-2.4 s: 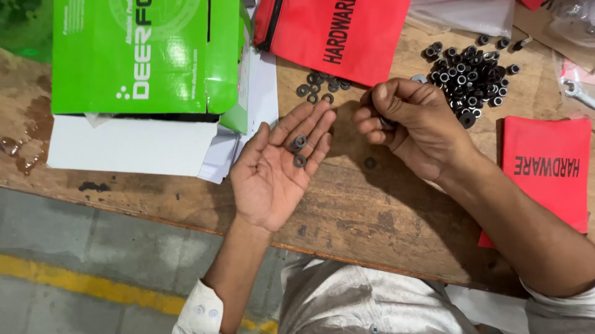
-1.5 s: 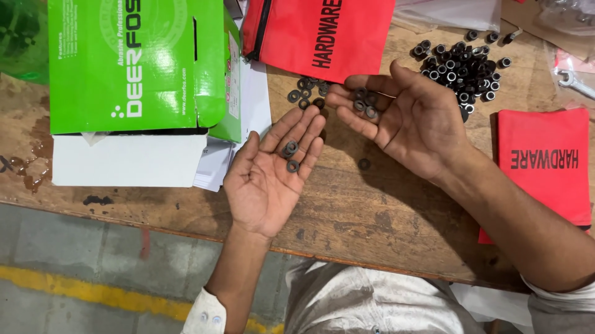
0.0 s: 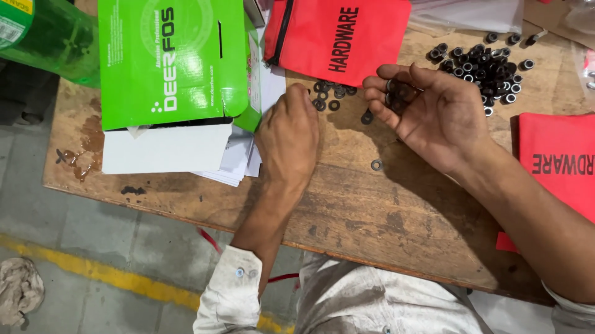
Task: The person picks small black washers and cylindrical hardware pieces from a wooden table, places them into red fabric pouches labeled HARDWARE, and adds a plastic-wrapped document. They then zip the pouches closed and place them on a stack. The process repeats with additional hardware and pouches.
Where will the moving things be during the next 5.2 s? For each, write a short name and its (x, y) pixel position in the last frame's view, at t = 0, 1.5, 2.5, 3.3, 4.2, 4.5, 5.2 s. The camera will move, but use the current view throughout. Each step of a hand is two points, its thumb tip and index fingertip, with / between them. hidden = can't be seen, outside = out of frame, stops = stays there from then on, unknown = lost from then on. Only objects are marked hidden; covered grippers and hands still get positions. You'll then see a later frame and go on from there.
few small black washers: hidden (324, 161) (325, 162) (327, 161) (323, 160) (323, 159) (421, 152)
handful of black washers and hardware pieces: (400, 94) (398, 89) (395, 93) (391, 94) (369, 98) (371, 97) hidden
left hand: (304, 96)/(302, 94) (328, 164)/(337, 108) (333, 155)/(337, 111) (301, 133)/(331, 106) (273, 131)/(325, 106) (274, 130)/(326, 104) (388, 119)/(422, 112)
right hand: (418, 64)/(381, 72) (416, 62)/(384, 68) (410, 67)/(381, 71) (405, 69)/(379, 71) (441, 47)/(358, 71) (453, 46)/(361, 68) outside/(531, 122)

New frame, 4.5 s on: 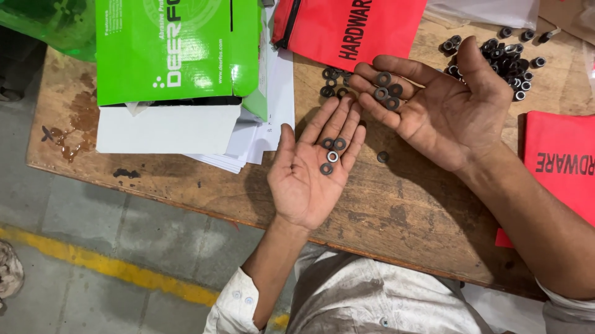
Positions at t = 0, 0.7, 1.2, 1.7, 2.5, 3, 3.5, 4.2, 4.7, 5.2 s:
red HARDWARE zip pouch: (562, 165) (562, 165) (562, 165) (547, 145) outside outside outside outside outside outside
few small black washers: (332, 155) (432, 150) (589, 201) outside outside hidden hidden hidden hidden hidden
left hand: (282, 123)/(336, 98) (399, 115)/(435, 109) outside outside outside outside outside outside outside outside
right hand: (481, 38)/(376, 61) outside/(554, 121) outside/(592, 168) outside outside outside outside outside outside outside

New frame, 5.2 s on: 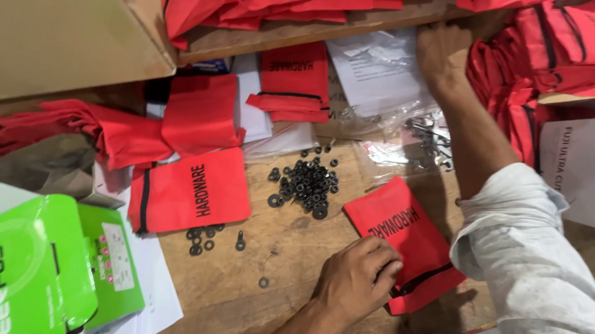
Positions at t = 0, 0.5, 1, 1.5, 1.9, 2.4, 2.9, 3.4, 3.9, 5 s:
red HARDWARE zip pouch: (406, 241) (411, 271) (411, 271) (411, 271) (411, 271) (411, 271) (411, 271) (411, 271) (411, 271) (416, 229)
plastic-wrapped folded white paper: hidden hidden (343, 206) (362, 219) (347, 232) (370, 261) (334, 218) (372, 237) (384, 253) (462, 288)
plastic-wrapped printed instruction sheet: hidden hidden hidden hidden (403, 188) (375, 250) (369, 236) (375, 233) (384, 253) (462, 288)
left hand: (396, 267)/(394, 263) (394, 261)/(390, 250) (336, 216)/(341, 204) (350, 226)/(362, 215) (347, 229)/(356, 217) (343, 238)/(361, 224) (351, 235)/(363, 226) (361, 238)/(373, 232) (358, 250)/(353, 249) (435, 261)/(428, 256)
right hand: (432, 35)/(431, 39) (433, 60)/(440, 66) (416, 116)/(396, 97) unknown

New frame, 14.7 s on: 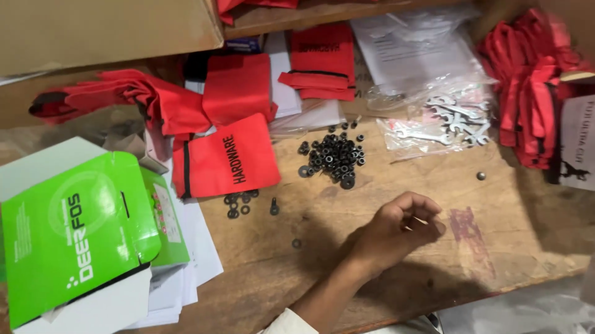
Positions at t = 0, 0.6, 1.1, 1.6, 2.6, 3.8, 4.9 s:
red HARDWARE zip pouch: (322, 59) (316, 63) (319, 68) (421, 164) (421, 203) (422, 191) (406, 198)
steel wrench in plastic sleeve: (421, 135) (421, 135) (421, 135) (420, 137) (418, 140) (500, 274) hidden
left hand: (437, 225)/(434, 208) (408, 241)/(406, 227) (411, 248)/(410, 234) (406, 233)/(407, 222) (417, 243)/(419, 239) (430, 225)/(432, 220) (454, 247)/(447, 235)
right hand: (458, 19)/(444, 11) (327, 96)/(324, 68) (341, 60)/(334, 53) (463, 207)/(457, 208) (445, 152)/(450, 142) (500, 262)/(493, 250) (450, 241)/(456, 211)

